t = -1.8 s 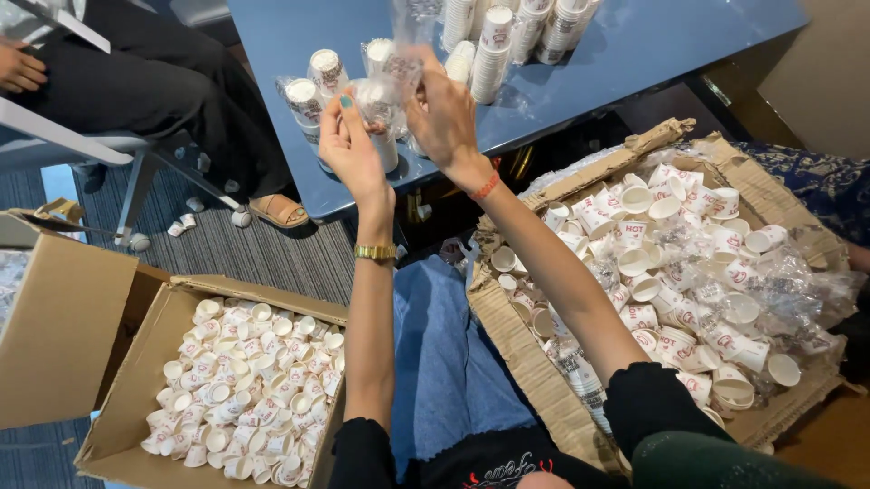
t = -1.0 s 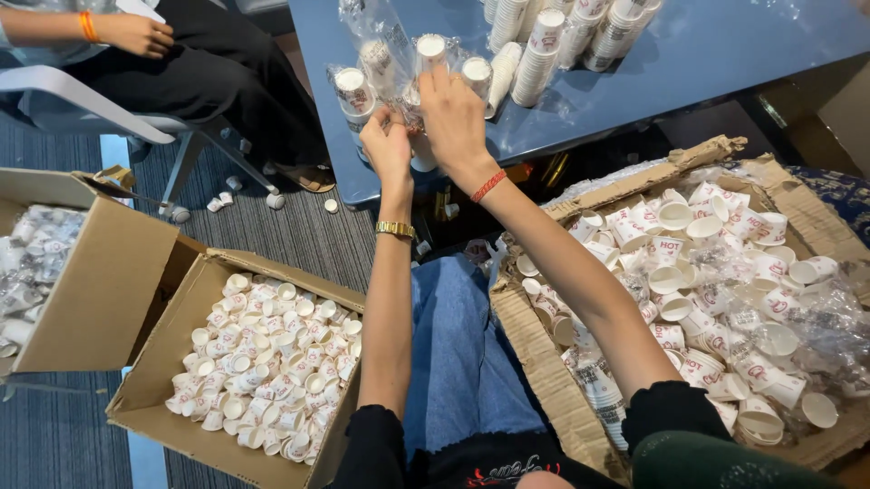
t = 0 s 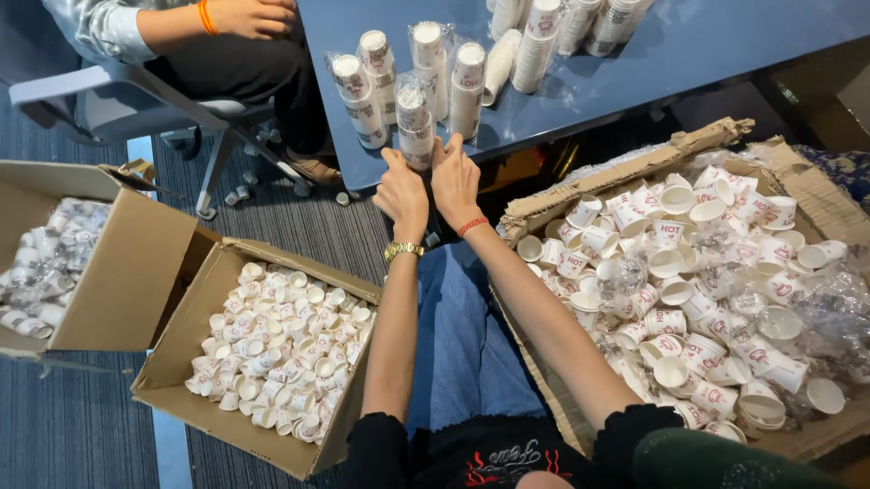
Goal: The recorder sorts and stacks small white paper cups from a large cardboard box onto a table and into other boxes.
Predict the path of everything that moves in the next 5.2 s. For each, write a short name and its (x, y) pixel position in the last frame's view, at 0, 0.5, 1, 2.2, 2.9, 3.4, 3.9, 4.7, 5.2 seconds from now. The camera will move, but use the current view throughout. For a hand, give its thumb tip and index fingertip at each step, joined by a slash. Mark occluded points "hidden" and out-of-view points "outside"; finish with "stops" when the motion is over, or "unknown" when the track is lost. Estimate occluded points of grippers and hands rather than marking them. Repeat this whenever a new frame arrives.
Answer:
tall stack of white paper cups: (415, 129) (410, 138) (370, 248) (401, 293) (404, 303) (414, 289) (408, 296) (395, 300) (402, 320)
clear plastic sleeve: (415, 120) (410, 129) (365, 245) (401, 287) (408, 295) (421, 280) (415, 287) (395, 293) (402, 313)
left hand: (402, 158)/(395, 158) (403, 178)/(388, 162) (408, 262)/(404, 262) (394, 293)/(399, 303) (405, 295)/(405, 299) (419, 282)/(416, 274) (407, 287)/(410, 281) (383, 291)/(388, 281) (405, 305)/(405, 291)
right hand: (435, 139)/(448, 147) (435, 166)/(432, 144) (413, 242)/(404, 235) (397, 288)/(392, 269) (411, 293)/(413, 284) (415, 280)/(422, 274) (413, 291)/(423, 284) (407, 292)/(408, 285) (404, 310)/(404, 301)

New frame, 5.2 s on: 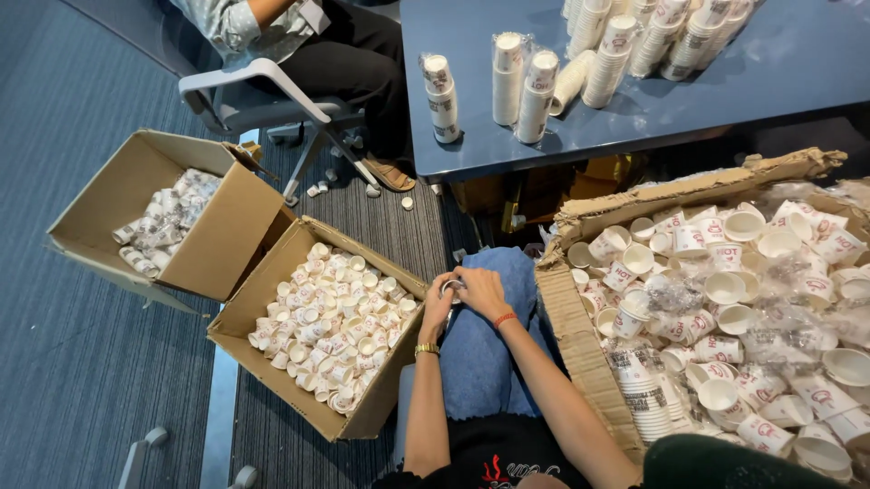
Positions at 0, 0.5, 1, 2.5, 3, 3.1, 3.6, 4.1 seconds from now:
tall stack of white paper cups: (450, 292) (447, 293) (444, 294) (423, 291) (431, 280) (429, 279) (413, 241) (501, 83)
clear plastic sleeve: (450, 289) (447, 290) (443, 291) (423, 291) (431, 280) (429, 279) (413, 241) (501, 83)
left hand: (453, 283)/(456, 271) (438, 282)/(445, 276) (437, 284)/(443, 277) (395, 284)/(408, 283) (401, 286)/(412, 282) (402, 288)/(416, 282) (385, 256)/(376, 268) (514, 81)/(491, 49)
right hand: (453, 284)/(455, 276) (449, 297)/(441, 287) (443, 301)/(443, 288) (439, 292)/(450, 288) (437, 273)/(448, 265) (436, 270)/(446, 264) (432, 274)/(445, 270) (451, 284)/(457, 278)

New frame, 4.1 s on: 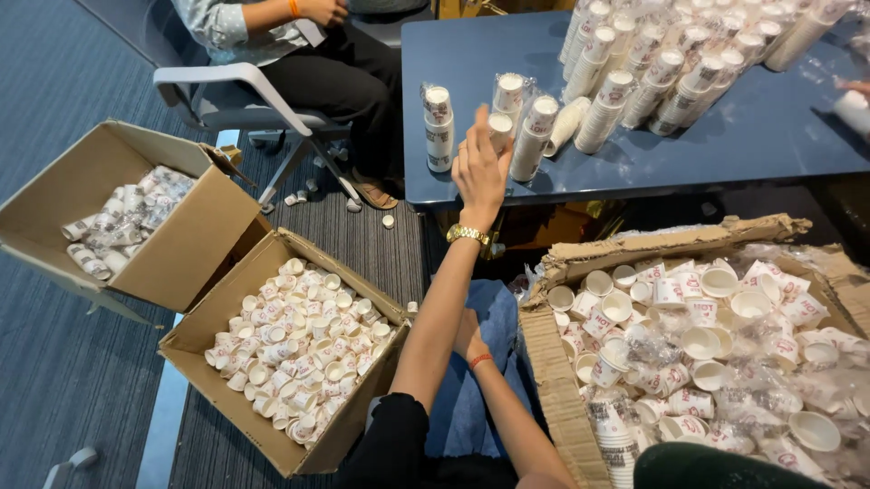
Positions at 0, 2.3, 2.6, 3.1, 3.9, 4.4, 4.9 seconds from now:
tall stack of white paper cups: (498, 136) (475, 140) stops
clear plastic sleeve: (498, 136) (475, 140) stops
short stack of nested paper cups: hidden hidden hidden hidden (614, 364) (605, 374) (594, 353)
left hand: (510, 136)/(490, 106) (474, 194)/(450, 171) (391, 229)/(390, 202) (499, 311)/(491, 277) (598, 382)/(610, 348) (592, 393)/(599, 356) (592, 363)/(577, 318)

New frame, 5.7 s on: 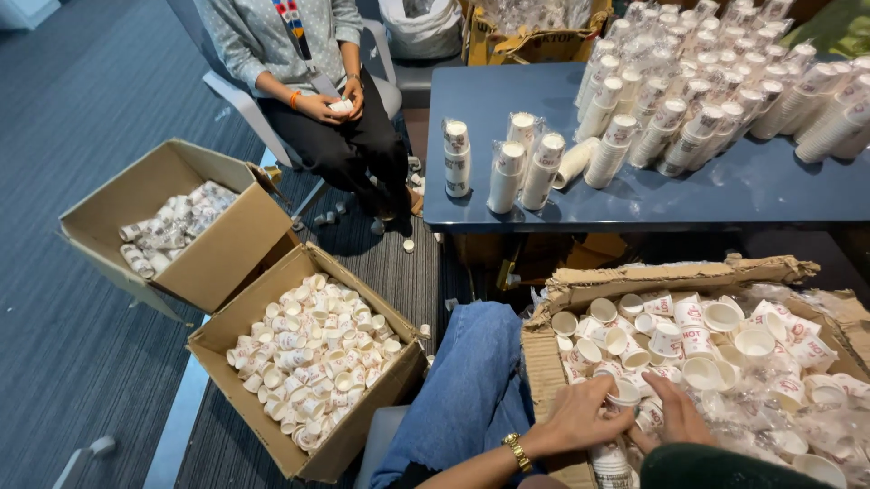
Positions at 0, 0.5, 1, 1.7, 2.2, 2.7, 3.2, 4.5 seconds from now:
left hand: (636, 419)/(612, 406) (639, 414)/(611, 395) (633, 419)/(633, 375) (631, 418)/(632, 379) stops
right hand: (631, 427)/(657, 378) (711, 419)/(721, 394) (643, 408)/(650, 372) (659, 401)/(670, 389) (635, 410)/(645, 374) (641, 416)/(650, 386) (635, 417)/(646, 370) (647, 399)/(648, 375)

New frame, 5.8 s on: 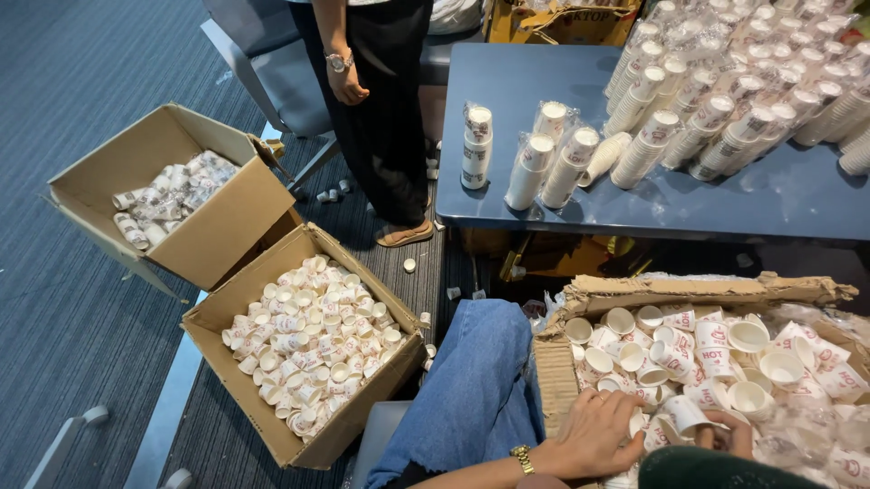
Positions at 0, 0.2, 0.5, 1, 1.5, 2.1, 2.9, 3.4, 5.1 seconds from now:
white paper cup with red print: (684, 414) (648, 437) (652, 435) hidden hidden hidden hidden hidden hidden
white paper cup with red print: hidden hidden hidden hidden (707, 436) (701, 421) (650, 426) (645, 434) hidden
left hand: (639, 437)/(637, 407) (636, 450)/(641, 408) (651, 463)/(656, 415) (639, 445)/(647, 418) (629, 437)/(639, 429) (636, 439)/(631, 405) (642, 451)/(641, 405) (635, 455)/(641, 412) (651, 464)/(649, 427)
right hand: (699, 421)/(710, 416) (655, 437)/(660, 420) (652, 430)/(668, 411) (687, 430)/(701, 411) (671, 439)/(706, 444) (690, 430)/(709, 434) (653, 432)/(655, 421) (640, 451)/(638, 426) unknown

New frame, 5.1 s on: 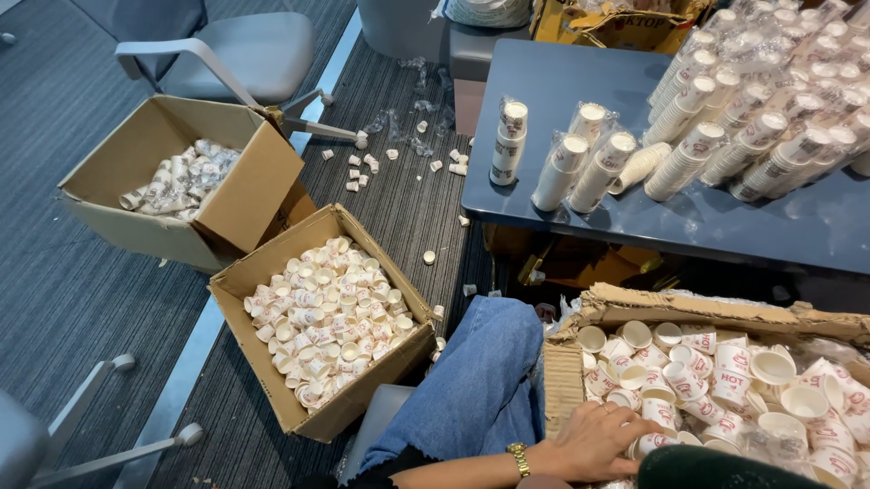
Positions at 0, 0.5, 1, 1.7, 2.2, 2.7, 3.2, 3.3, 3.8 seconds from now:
short stack of nested paper cups: (644, 446) (642, 449) (649, 439) (646, 428) (641, 433) (646, 450) (636, 425) (633, 429) (615, 454)
white paper cup with red print: hidden hidden hidden (701, 432) (663, 442) (649, 451) hidden hidden hidden
left hand: (654, 471)/(655, 434) (645, 476)/(648, 433) (648, 457)/(654, 423) (651, 446)/(657, 414) (643, 448)/(653, 416) (637, 464)/(661, 432) (623, 445)/(647, 406) (622, 442)/(652, 408) (614, 474)/(635, 466)

